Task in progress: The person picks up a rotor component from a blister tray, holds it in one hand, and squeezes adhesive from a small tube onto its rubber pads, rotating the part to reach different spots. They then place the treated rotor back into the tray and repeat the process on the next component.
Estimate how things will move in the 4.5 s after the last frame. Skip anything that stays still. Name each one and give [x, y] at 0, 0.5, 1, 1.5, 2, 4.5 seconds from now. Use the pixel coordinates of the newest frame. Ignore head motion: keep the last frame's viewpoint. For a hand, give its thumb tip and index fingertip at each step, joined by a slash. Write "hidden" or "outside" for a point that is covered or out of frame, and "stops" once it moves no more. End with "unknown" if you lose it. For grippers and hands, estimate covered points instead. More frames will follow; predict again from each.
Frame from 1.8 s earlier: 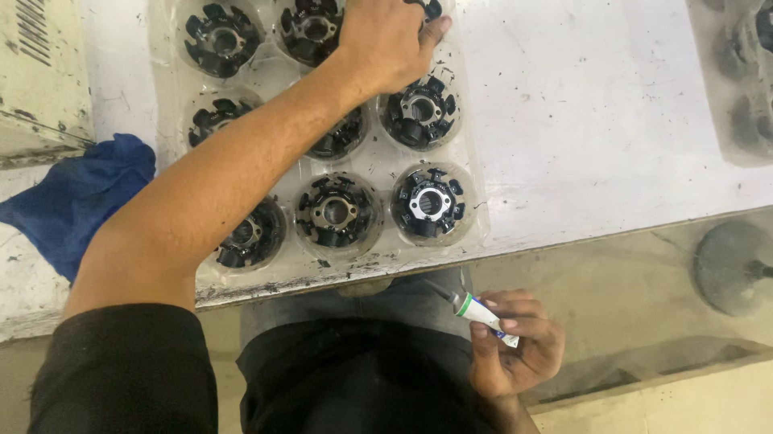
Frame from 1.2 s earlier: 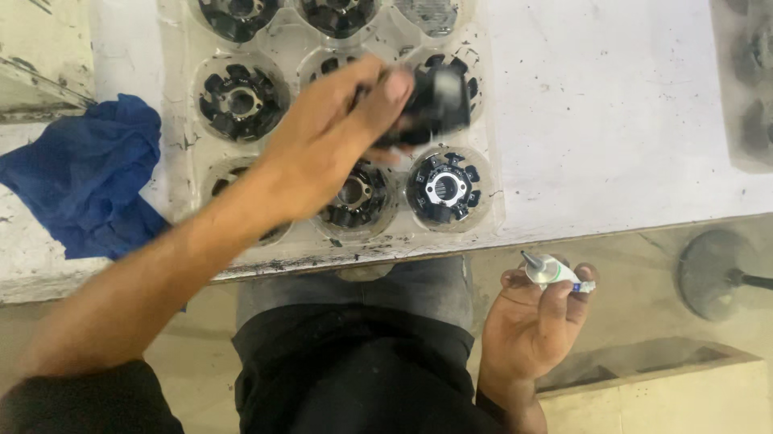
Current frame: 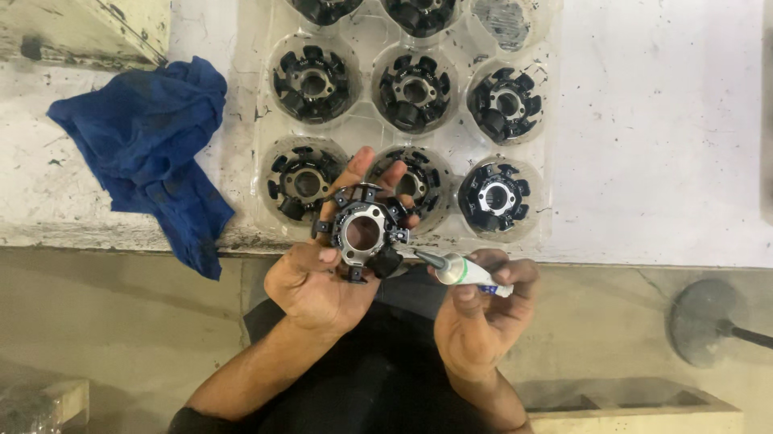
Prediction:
small adhesive tube: [466, 272] [448, 288] [448, 297] [459, 302] [461, 306] [530, 313]
black rotor with metal hub: [362, 233] [376, 235] [389, 242] [395, 250] [388, 248] [503, 21]
left hand: [318, 246]/[368, 160] [342, 243]/[378, 206] [363, 243]/[403, 212] [366, 236]/[409, 218] [350, 240]/[391, 214] [475, 32]/[542, 11]
right hand: [461, 286]/[494, 275] [448, 288]/[479, 304] [460, 296]/[477, 313] [470, 300]/[486, 320] [466, 302]/[493, 322] [536, 322]/[557, 324]

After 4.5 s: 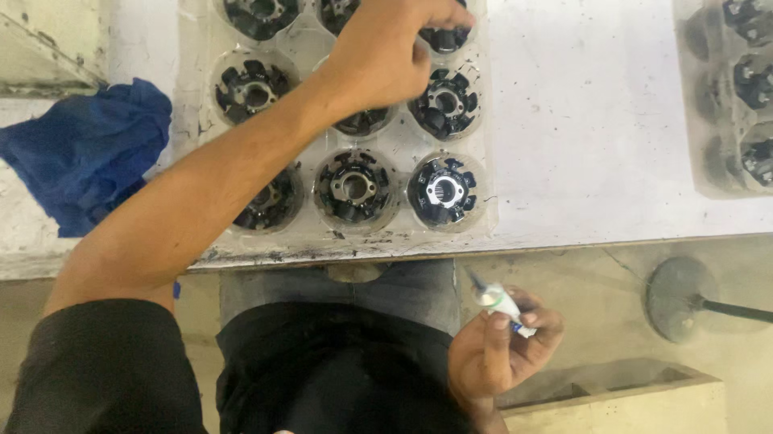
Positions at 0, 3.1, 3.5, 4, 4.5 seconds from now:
small adhesive tube: [500, 304] [160, 242] [140, 207] [132, 209] [132, 209]
black rotor with metal hub: [442, 27] [446, 25] [446, 25] [453, 23] [429, 7]
clear blister tray of rotors: [353, 66] [353, 66] [353, 66] [363, 24] [339, 17]
left hand: [417, 38]/[475, 15] [166, 257]/[158, 256] [154, 224]/[128, 219] outside/[20, 180] outside

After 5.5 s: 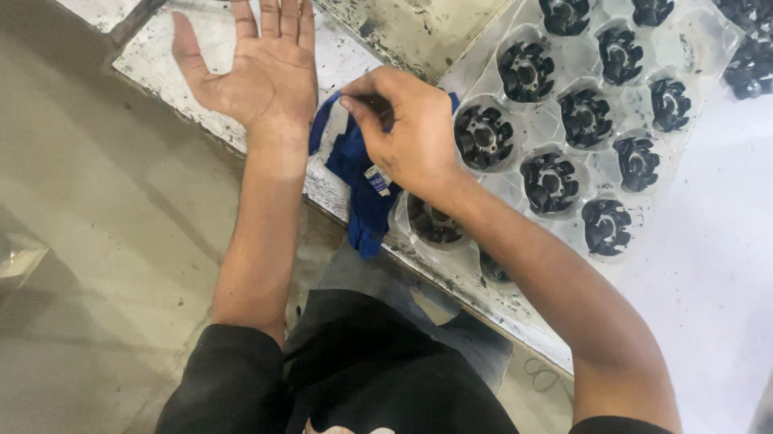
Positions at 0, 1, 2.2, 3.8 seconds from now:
black rotor with metal hub: [636, 163] [636, 163] [636, 163] [621, 171]
blue cloth rag: [360, 163] [371, 153] [379, 146] [372, 132]
clear blister tray of rotors: [583, 121] [583, 121] [583, 121] [557, 128]
left hand: [164, 16]/outside [216, 35]/outside [391, 136]/[382, 105] [403, 329]/[404, 308]
right hand: [341, 104]/[345, 97] [380, 134]/[385, 124] [431, 105]/[412, 108] unknown

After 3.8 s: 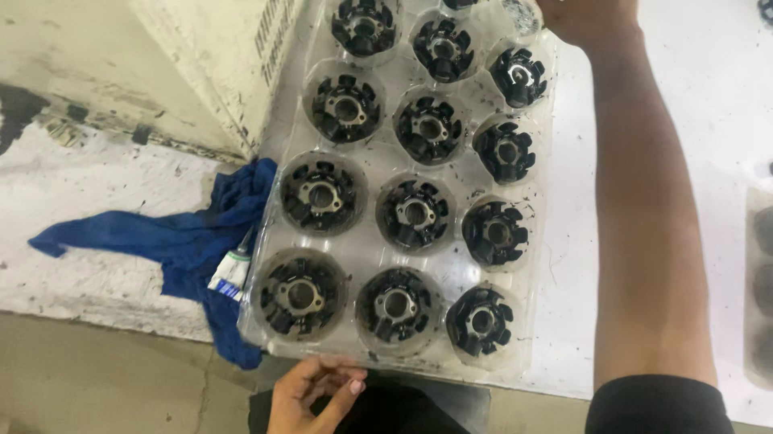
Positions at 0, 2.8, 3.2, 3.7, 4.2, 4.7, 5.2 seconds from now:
small adhesive tube: [231, 271] [231, 271] [231, 271] [231, 271] [231, 271] [231, 271] [177, 256]
black rotor with metal hub: [505, 149] [618, 255] [658, 267] [660, 307] [681, 233] stops
clear blister tray of rotors: [428, 129] [506, 196] [551, 226] [605, 223] [633, 224] [630, 205] [630, 205]
clear blister tray of rotors: hidden [444, 167] [444, 167] [444, 167] [444, 167] [400, 147] [409, 132]
left hand: [356, 387]/[353, 363] [402, 211]/[398, 195] [468, 313]/[458, 293] [563, 382]/[557, 359] [589, 397]/[572, 372] [260, 302]/[242, 286] [201, 259]/[173, 233]

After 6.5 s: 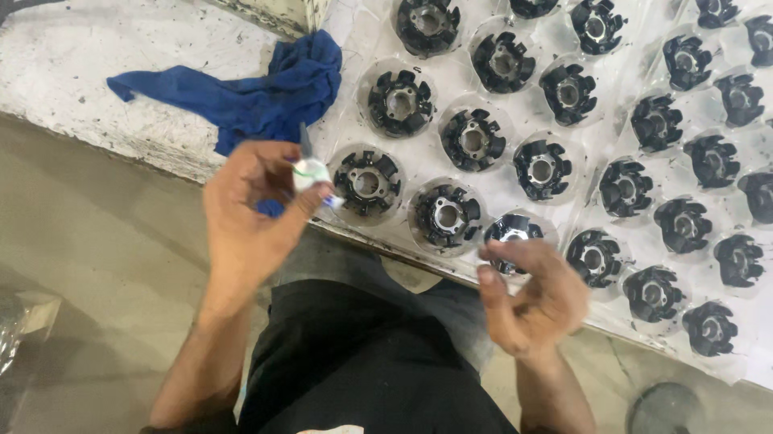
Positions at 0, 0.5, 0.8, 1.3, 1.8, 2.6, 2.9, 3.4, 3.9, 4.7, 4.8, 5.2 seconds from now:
small adhesive tube: [312, 180] [498, 234] [508, 237] [496, 262] [479, 303] [468, 298] [467, 297] [473, 291] [472, 294] [515, 288] [518, 288] [532, 283]
black rotor with metal hub: [367, 182] [367, 182] [374, 190] [372, 203] [404, 228] [408, 221] [400, 212] [396, 220] [400, 220] [385, 189] [379, 177] [379, 177]
left hand: [333, 185]/[308, 158] [395, 214]/[389, 192] [400, 220]/[374, 189] [353, 238]/[356, 154] [402, 243]/[423, 206] [402, 229]/[427, 201] [392, 223]/[419, 196] [357, 201]/[400, 180] [359, 200]/[405, 187] [371, 171]/[389, 154] [381, 158]/[399, 141] [393, 144]/[387, 107]
right hand: [482, 261]/[497, 237] [503, 248]/[516, 213] [507, 252]/[537, 223] [496, 272]/[526, 261] [479, 301]/[511, 316] [475, 296]/[496, 315] [474, 296]/[494, 313] [470, 288]/[506, 310] [474, 287]/[504, 312] [513, 290]/[545, 302] [515, 290]/[546, 302] [538, 293]/[562, 286]

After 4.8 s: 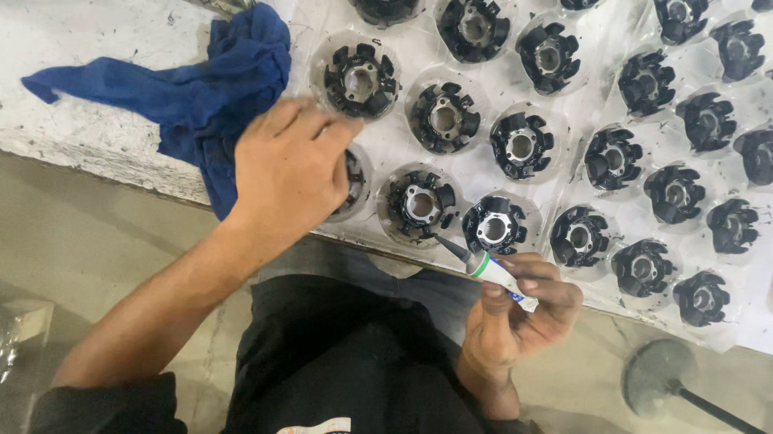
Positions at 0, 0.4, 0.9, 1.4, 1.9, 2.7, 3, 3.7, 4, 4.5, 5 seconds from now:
small adhesive tube: [496, 276] [513, 268] [489, 280] [462, 311] [461, 313] [485, 306] [475, 304] [471, 300] [491, 299] [496, 297] [509, 310]
black rotor with metal hub: [360, 82] [349, 92] [365, 201] [408, 245] [412, 247] [395, 232] [403, 236] [405, 232] [383, 182] [362, 89] [348, 82]
left hand: [339, 146]/[356, 125] [354, 127]/[343, 86] [327, 250]/[348, 137] [370, 251]/[414, 225] [384, 243]/[427, 225] [354, 212]/[391, 181] [363, 208]/[406, 189] [361, 199]/[407, 189] [332, 151]/[382, 136] [368, 70]/[380, 55] [433, 155]/[424, 122]
right hand: [492, 281]/[526, 290] [518, 280]/[544, 271] [481, 288]/[518, 288] [463, 309]/[497, 330] [470, 310]/[488, 336] [482, 301]/[518, 329] [468, 310]/[506, 325] [471, 297]/[501, 318] [483, 291]/[521, 316] [488, 296]/[525, 314] [506, 314]/[542, 330]

